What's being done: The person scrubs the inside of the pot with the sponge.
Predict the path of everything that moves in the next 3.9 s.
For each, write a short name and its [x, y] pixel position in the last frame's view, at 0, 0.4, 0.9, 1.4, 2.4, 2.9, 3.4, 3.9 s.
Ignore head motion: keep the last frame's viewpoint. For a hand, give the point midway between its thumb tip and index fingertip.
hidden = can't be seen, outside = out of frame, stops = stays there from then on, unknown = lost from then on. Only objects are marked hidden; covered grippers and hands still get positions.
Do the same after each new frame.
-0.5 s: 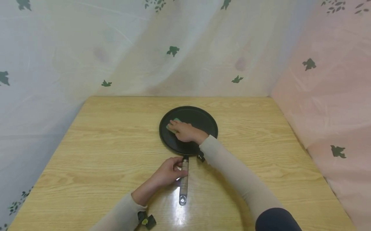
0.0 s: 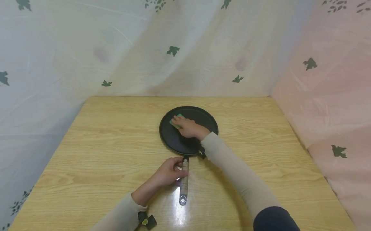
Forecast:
green sponge: [177, 120] [182, 119] [191, 118] [198, 121] [204, 134] [203, 140] [199, 144] [192, 143]
right hand: [176, 124] [180, 122] [189, 121] [196, 123] [202, 137] [201, 143] [196, 150] [186, 150]

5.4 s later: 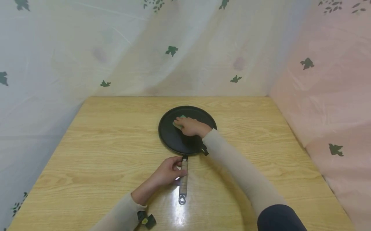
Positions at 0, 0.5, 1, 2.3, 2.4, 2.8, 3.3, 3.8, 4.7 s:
green sponge: [180, 121] [187, 119] [198, 123] [194, 138] [191, 138] [183, 135] [176, 129] [179, 122] [196, 123]
right hand: [178, 124] [186, 121] [196, 124] [188, 144] [186, 144] [178, 142] [173, 133] [178, 126] [194, 126]

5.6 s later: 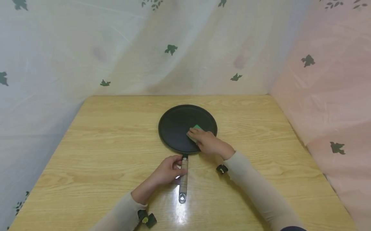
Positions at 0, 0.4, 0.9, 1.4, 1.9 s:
green sponge: [195, 132] [188, 132] [176, 131] [169, 125] [170, 117]
right hand: [192, 138] [187, 138] [175, 136] [168, 130] [168, 121]

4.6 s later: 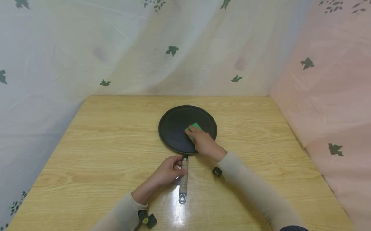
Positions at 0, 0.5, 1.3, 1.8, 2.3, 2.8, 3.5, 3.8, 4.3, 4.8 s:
green sponge: [194, 130] [187, 133] [169, 134] [166, 129] [167, 124] [170, 117] [176, 113] [180, 112] [187, 111] [195, 114]
right hand: [190, 135] [182, 139] [165, 139] [163, 132] [164, 127] [166, 120] [173, 115] [177, 113] [184, 113] [192, 115]

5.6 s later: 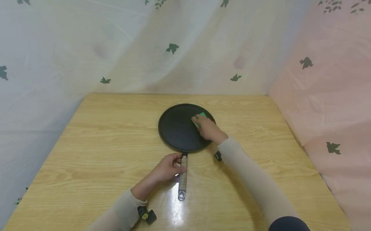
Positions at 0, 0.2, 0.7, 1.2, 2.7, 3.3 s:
green sponge: [199, 119] [199, 123] [201, 126] [193, 132] [170, 122] [174, 115]
right hand: [196, 123] [195, 126] [196, 130] [187, 137] [165, 125] [171, 116]

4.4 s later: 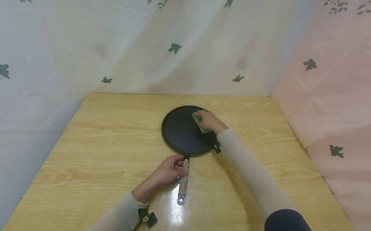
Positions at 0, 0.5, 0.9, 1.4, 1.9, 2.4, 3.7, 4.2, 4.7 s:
green sponge: [201, 119] [203, 122] [202, 127] [196, 132] [184, 135] [172, 132] [184, 117] [218, 111] [230, 120]
right hand: [196, 117] [200, 124] [198, 130] [190, 137] [179, 140] [167, 136] [181, 120] [214, 112] [226, 119]

